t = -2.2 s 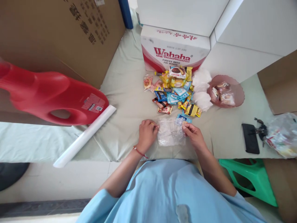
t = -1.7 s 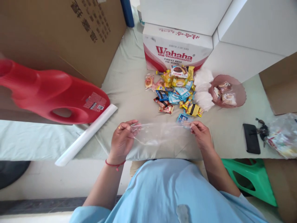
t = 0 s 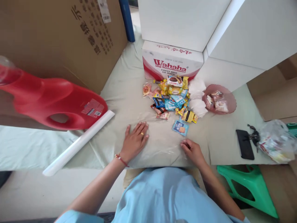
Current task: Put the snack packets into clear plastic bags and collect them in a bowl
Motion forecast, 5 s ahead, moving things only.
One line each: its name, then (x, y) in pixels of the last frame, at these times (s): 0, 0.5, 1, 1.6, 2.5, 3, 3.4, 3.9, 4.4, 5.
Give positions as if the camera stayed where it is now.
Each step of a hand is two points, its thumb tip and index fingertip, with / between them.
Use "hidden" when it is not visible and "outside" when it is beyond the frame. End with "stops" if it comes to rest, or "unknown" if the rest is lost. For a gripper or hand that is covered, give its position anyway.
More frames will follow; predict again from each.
clear plastic bag: (160, 141) (157, 140) (157, 140) (157, 140) (158, 146) (159, 139) (152, 136) (150, 135) (161, 136) (152, 134)
white and brown snack packet: (174, 81) (174, 81) (179, 77) (157, 137) (159, 137) (159, 137) (158, 137) (157, 135) (161, 137) (157, 136)
left hand: (147, 136)/(150, 126) (149, 139)/(149, 126) (149, 139)/(149, 126) (150, 139)/(148, 126) (135, 158)/(144, 146) (136, 142)/(138, 144) (139, 131)/(137, 133) (151, 145)/(158, 136) (156, 141)/(161, 135) (151, 143)/(158, 140)
right hand: (181, 144)/(181, 146) (189, 94)/(186, 90) (183, 81)/(184, 86) (162, 142)/(157, 131) (175, 163)/(170, 150) (180, 140)/(178, 141) (167, 133)/(164, 130) (160, 135)/(156, 133) (163, 119)/(164, 112) (161, 141)/(154, 138)

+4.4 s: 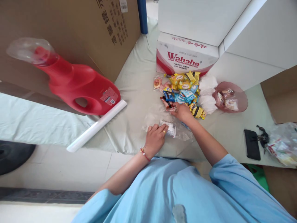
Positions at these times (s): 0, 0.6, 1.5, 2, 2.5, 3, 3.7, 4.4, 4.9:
clear plastic bag: (169, 128) (161, 124) (161, 127) (165, 130) (170, 126) (173, 127) (156, 123) (176, 136) (238, 98)
white and brown snack packet: (168, 129) (165, 127) (162, 128) (164, 130) (171, 128) (172, 128) (156, 123) (176, 137) (238, 98)
left hand: (164, 132)/(169, 127) (159, 134)/(166, 131) (138, 116)/(141, 120) (158, 129)/(159, 123) (169, 131)/(173, 130) (169, 137)/(174, 131) (152, 134)/(155, 132) (173, 140)/(173, 139) (151, 135)/(152, 133)
right hand: (171, 113)/(173, 106) (169, 133)/(162, 129) (169, 135)/(161, 133) (168, 136)/(162, 135) (172, 140)/(166, 138) (185, 131)/(183, 130) (156, 128)/(158, 125) (176, 135)/(172, 133) (246, 91)/(239, 92)

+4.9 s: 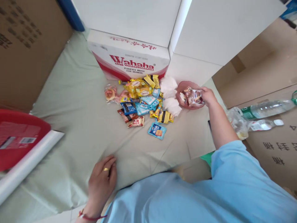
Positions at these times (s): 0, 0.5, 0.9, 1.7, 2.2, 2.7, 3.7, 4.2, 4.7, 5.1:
clear plastic bag: (196, 97) (187, 95) (188, 99) stops
white and brown snack packet: (196, 97) (187, 95) (188, 99) stops
clear plastic bag: hidden (172, 106) (172, 106) (163, 123) (153, 139) (145, 143) (135, 155) (136, 148) (139, 157) (144, 153)
left hand: (114, 163)/(116, 159) (114, 163)/(117, 160) (113, 165)/(118, 161) (112, 164)/(118, 161) (134, 141)/(143, 142) (144, 150)/(143, 151) (127, 152)/(127, 158) (125, 152)/(126, 157) (123, 153)/(120, 152) (134, 153)/(133, 143)
right hand: (202, 88)/(197, 89) (190, 91)/(187, 93) (169, 105)/(168, 105) unknown

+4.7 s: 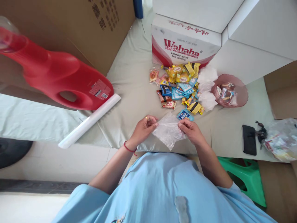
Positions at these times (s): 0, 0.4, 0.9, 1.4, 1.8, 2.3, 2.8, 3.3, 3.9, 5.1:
clear plastic bag: (168, 131) (171, 130) (175, 128) (173, 135) (161, 124) (170, 124) (161, 132) (166, 133) (162, 135) (162, 135)
left hand: (158, 123)/(154, 123) (163, 128)/(163, 120) (162, 132)/(167, 130) (147, 139)/(154, 145) (130, 129)/(137, 131) (161, 120)/(161, 118) (137, 156)/(144, 156) (152, 131)/(154, 123) (148, 124)/(151, 113) (149, 127)/(151, 117)
right hand: (179, 123)/(180, 127) (179, 125)/(179, 128) (183, 120)/(183, 124) (189, 119)/(188, 122) (184, 123)/(183, 123) (183, 122)/(182, 123) (182, 114)/(182, 116) (184, 111)/(182, 111) (184, 112)/(183, 115) (163, 129)/(163, 121)

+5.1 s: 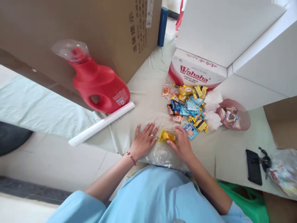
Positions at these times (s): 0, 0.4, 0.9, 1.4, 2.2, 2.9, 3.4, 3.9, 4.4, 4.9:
clear plastic bag: (165, 149) (165, 149) (165, 149) (162, 145) (154, 131) (164, 132) (164, 132) (160, 135) (158, 135) (159, 137)
yellow snack packet: (168, 137) (179, 136) (162, 137) (165, 137) (161, 136) (166, 137) (165, 136) (160, 136) (161, 137) (161, 137)
left hand: (156, 138)/(159, 128) (155, 140)/(155, 128) (153, 139)/(154, 127) (137, 155)/(146, 152) (139, 124)/(139, 121) (159, 138)/(162, 134) (159, 138)/(162, 134) (144, 129)/(145, 122) (145, 131)/(143, 134) (151, 132)/(147, 130)
right hand: (169, 142)/(170, 133) (179, 141)/(180, 134) (165, 142)/(166, 131) (175, 166)/(172, 163) (167, 138)/(163, 137) (170, 122)/(170, 115) (168, 124)/(168, 123) (163, 144)/(156, 141) stops

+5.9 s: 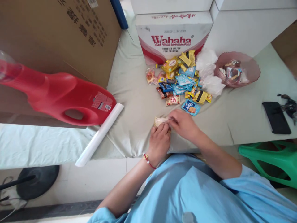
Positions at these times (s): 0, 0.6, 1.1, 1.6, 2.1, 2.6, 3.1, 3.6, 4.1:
clear plastic bag: (162, 121) (162, 116) (240, 58) (233, 58) (226, 59) stops
yellow snack packet: (162, 122) (162, 116) (240, 58) (233, 58) (226, 59) stops
clear plastic bag: hidden (212, 85) (212, 85) (212, 85) (212, 85) (221, 79) (185, 115) (186, 109) (180, 116)
left hand: (167, 133)/(171, 129) (146, 140)/(148, 138) (149, 138)/(151, 136) (149, 138)/(151, 137) (149, 139)/(151, 138) (152, 137)/(154, 136) (185, 115)/(180, 117) (174, 109)/(171, 112) (178, 113)/(175, 114)
right hand: (169, 119)/(168, 121) (167, 120)/(162, 117) (246, 45)/(246, 50) unknown

